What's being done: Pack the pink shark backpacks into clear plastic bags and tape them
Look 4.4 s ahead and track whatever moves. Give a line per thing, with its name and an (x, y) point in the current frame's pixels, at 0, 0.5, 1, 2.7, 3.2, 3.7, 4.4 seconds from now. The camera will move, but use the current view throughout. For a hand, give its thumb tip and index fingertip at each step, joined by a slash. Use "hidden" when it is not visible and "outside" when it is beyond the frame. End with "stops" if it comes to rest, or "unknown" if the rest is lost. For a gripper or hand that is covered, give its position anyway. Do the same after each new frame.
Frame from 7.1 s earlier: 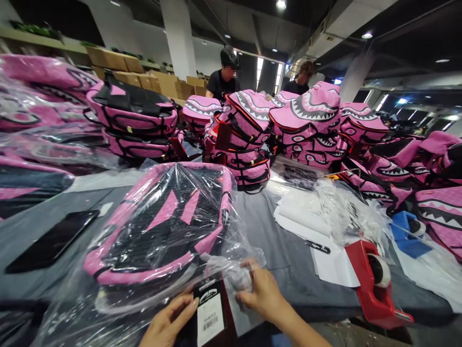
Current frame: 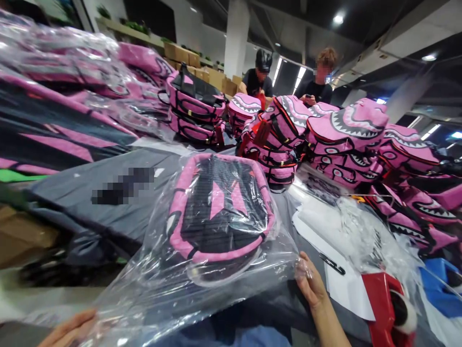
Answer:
clear plastic bag: (206, 260) (212, 239) (220, 233) hidden hidden hidden (215, 219)
right hand: (300, 261)/(300, 254) (308, 248)/(304, 259) (295, 240)/(293, 245) outside outside (289, 287)/(289, 293) (241, 244)/(242, 234)

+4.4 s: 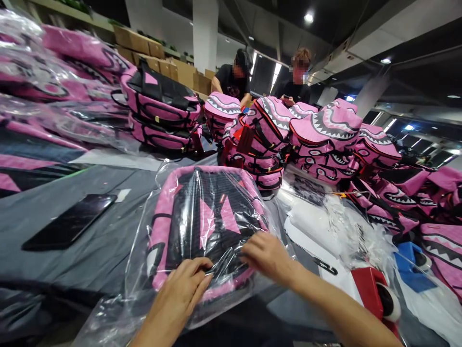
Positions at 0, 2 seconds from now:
clear plastic bag: (202, 246) (214, 246)
left hand: (213, 277)/(211, 283) (165, 296)/(170, 295)
right hand: (235, 269)/(236, 257) (302, 315)/(302, 328)

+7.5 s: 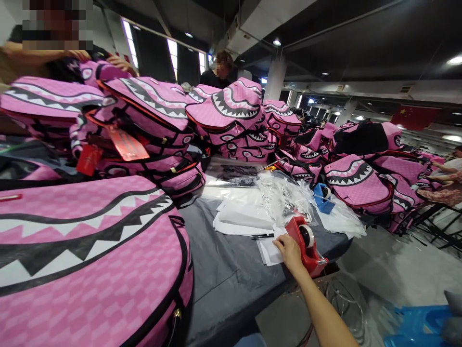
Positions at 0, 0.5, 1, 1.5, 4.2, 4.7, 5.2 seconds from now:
white translucent wrapping sheet: (270, 251) (241, 288) outside outside outside outside outside
right hand: (274, 241)/(276, 248) outside/(204, 333) outside outside (162, 327)/(176, 309) outside outside

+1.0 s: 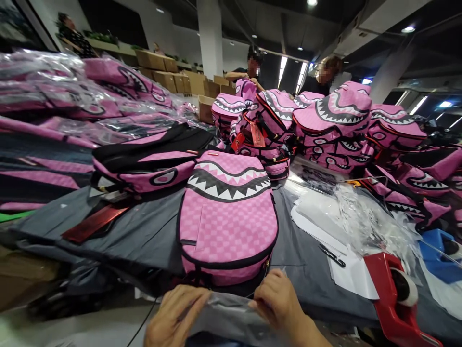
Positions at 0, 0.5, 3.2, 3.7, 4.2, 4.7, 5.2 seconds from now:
white translucent wrapping sheet: (227, 316) (196, 293) (246, 292) (246, 291) (236, 296) stops
left hand: (200, 294)/(208, 291) (221, 308)/(230, 307) unknown
right hand: (249, 304)/(255, 305) (240, 290)/(247, 295) (261, 265)/(262, 260) (259, 298)/(258, 279) (253, 292)/(257, 288) (253, 290)/(260, 285) (250, 303)/(263, 286)

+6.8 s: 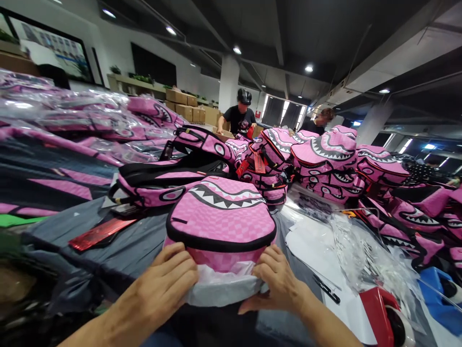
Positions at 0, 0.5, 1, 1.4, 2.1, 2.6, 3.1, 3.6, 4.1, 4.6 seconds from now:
pink checkered shark backpack: (222, 224) (220, 237) stops
white translucent wrapping sheet: (224, 286) (226, 315) (229, 316) (229, 321) (233, 321) (227, 328) (252, 317) (252, 313) (248, 320) (246, 314)
left hand: (189, 282)/(197, 289) (193, 321)/(208, 317) (201, 329)/(208, 317) (199, 317)/(210, 317) (209, 317)/(221, 309) outside (239, 330)/(232, 339) (231, 334)/(228, 341) (225, 338)/(223, 342) (231, 331)/outside
right hand: (244, 293)/(253, 282) (257, 299)/(251, 306) (254, 315)/(249, 302) (249, 295)/(255, 302) (248, 317)/(253, 309) (245, 331)/(252, 337) (259, 321)/(258, 318) (271, 290)/(270, 305) (269, 293)/(261, 307) (262, 290)/(263, 292)

